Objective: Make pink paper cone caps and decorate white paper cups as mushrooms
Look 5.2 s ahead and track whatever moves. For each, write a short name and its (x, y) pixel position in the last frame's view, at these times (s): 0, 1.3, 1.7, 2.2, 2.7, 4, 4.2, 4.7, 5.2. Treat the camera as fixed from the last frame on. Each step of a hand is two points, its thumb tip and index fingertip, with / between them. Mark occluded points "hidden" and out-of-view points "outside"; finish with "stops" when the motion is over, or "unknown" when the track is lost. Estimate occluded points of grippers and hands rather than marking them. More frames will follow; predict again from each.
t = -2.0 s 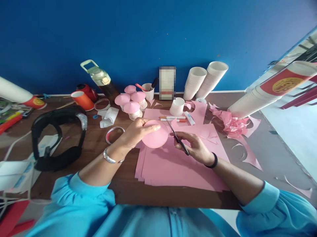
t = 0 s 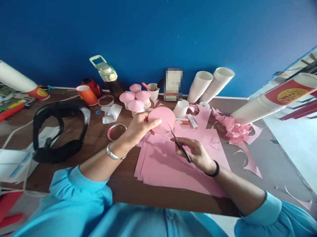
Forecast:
pink paper circle: (162, 120) (163, 122) (162, 122) (161, 119) (171, 134) (173, 140) (172, 146) (171, 149) (172, 145)
black-handled scissors: (178, 143) (177, 144) (177, 143) (178, 140) (184, 144) (189, 137) stops
left hand: (164, 120)/(162, 122) (163, 122)/(164, 121) (162, 121)/(164, 121) (162, 118)/(160, 121) (160, 128)/(169, 128) (174, 133)/(165, 140) (176, 139)/(168, 144) (176, 144)/(169, 147) (179, 145)/(170, 145)
right hand: (174, 151)/(171, 141) (174, 152)/(169, 144) (174, 151)/(169, 144) (179, 143)/(177, 139) (186, 142)/(181, 137) (181, 140)/(183, 146) (178, 141)/(182, 149) (177, 146)/(177, 141) (179, 142)/(180, 146)

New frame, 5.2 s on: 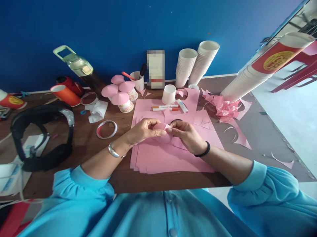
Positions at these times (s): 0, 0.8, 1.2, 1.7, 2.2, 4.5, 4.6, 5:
pink paper circle: (161, 133) (155, 135) (154, 133) (151, 131) (155, 133) stops
black-handled scissors: (176, 121) (170, 124) (175, 118) (186, 119) (186, 122) hidden hidden hidden
white and blue glue stick: (182, 106) (182, 106) (182, 106) (182, 106) (182, 105) (179, 113) stops
white tissue: (98, 111) (98, 111) (98, 111) (98, 111) (98, 111) hidden (107, 121) (89, 105)
paper cup mushroom with pink cap: (122, 102) (122, 102) (122, 102) (122, 102) (122, 102) (122, 102) (122, 102) (139, 119)
left hand: (167, 132)/(159, 133) (160, 135)/(148, 135) (159, 128)/(148, 131) (151, 126)/(150, 124) (151, 125)/(154, 121) unknown
right hand: (166, 129)/(170, 132) (177, 124)/(176, 125) (174, 126)/(173, 121) (169, 127)/(170, 124) (185, 107)/(187, 108) (182, 115)/(180, 115) stops

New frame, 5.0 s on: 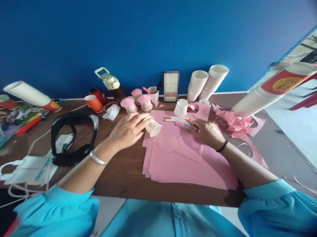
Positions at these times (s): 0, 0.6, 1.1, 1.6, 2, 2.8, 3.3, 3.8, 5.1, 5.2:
white and blue glue stick: (189, 125) (189, 126) (189, 126) (189, 127) (189, 127) (185, 132) (186, 129) (183, 129) (180, 134) (181, 135)
paper cup mushroom with pink cap: (153, 128) (137, 114) (139, 113) (143, 110) (140, 109) stops
left hand: (139, 128)/(150, 117) (141, 118)/(137, 108) (138, 115)/(144, 112) (144, 120)/(157, 120) (143, 118)/(156, 117) (151, 114)/(153, 115) (162, 121)/(167, 121) (178, 132)/(177, 123) (180, 139)/(176, 135) (180, 139)/(176, 135)
right hand: (191, 127)/(192, 128) (192, 127)/(192, 128) (192, 127)/(190, 128) (191, 128)/(190, 128) (192, 127)/(190, 127) (188, 132)/(185, 131) (187, 130)/(185, 128) (187, 131)/(183, 131) (191, 130)/(189, 140) (189, 130)/(189, 140)

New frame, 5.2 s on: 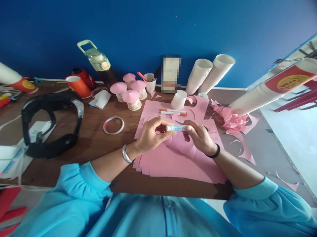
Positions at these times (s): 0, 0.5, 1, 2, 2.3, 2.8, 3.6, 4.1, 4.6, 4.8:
pink paper circle: (166, 140) (166, 140) (166, 140) (162, 137) stops
white and blue glue stick: (177, 128) (178, 131) (176, 129) (170, 125) (166, 128) (165, 130) (168, 129) (172, 124) (165, 130) (167, 129)
left hand: (176, 133)/(171, 129) (177, 135)/(173, 130) (176, 134)/(171, 130) (158, 144)/(161, 139) (158, 145)/(160, 140) (158, 144)/(159, 140) (158, 142)/(159, 140) stops
right hand: (187, 124)/(184, 134) (187, 119)/(191, 139) (185, 125)/(184, 134) (165, 128)/(167, 125) (162, 130)/(163, 128) (162, 132)/(162, 129) (166, 128)/(167, 127) (169, 125)/(169, 122) (164, 131)/(164, 130) (166, 129)/(166, 129)

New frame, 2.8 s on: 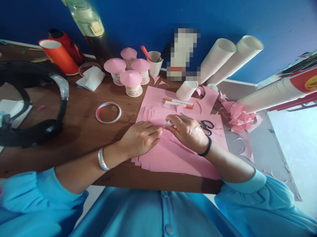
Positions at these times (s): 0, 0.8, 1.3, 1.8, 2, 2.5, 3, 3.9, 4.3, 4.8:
white and blue glue stick: (169, 123) (172, 122) (179, 117) (169, 123) (171, 122) (184, 113) (167, 126) (173, 122) (173, 122) (174, 125)
right hand: (166, 125)/(166, 122) (171, 121)/(171, 119) (176, 118)/(176, 114) (168, 123)/(168, 123) (170, 121)/(170, 122) (181, 115)/(179, 112) (167, 125)/(165, 126) (171, 125)/(171, 121) (180, 126)/(172, 125) (172, 126)/(171, 123)

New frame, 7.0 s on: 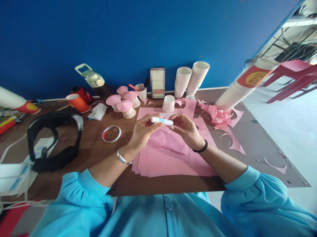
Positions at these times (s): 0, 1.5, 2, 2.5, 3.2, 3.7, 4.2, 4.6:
pink paper circle: (157, 138) (157, 138) (157, 138) (157, 136) (157, 128) (158, 130) (158, 134) (159, 141)
white and blue glue stick: (162, 121) (167, 118) (166, 121) (183, 118) stops
left hand: (164, 124)/(162, 121) (159, 121)/(158, 117) (160, 124)/(160, 121) (153, 142)/(153, 129) (157, 130)/(152, 129) (156, 126)/(146, 134) (156, 131)/(148, 137) (159, 138)/(152, 143)
right hand: (170, 127)/(171, 121) (172, 120)/(174, 118) (172, 122)/(171, 121) (190, 114)/(187, 111) (165, 131)/(168, 131) (165, 129)/(169, 132) (162, 133)/(168, 137) (161, 135)/(167, 138)

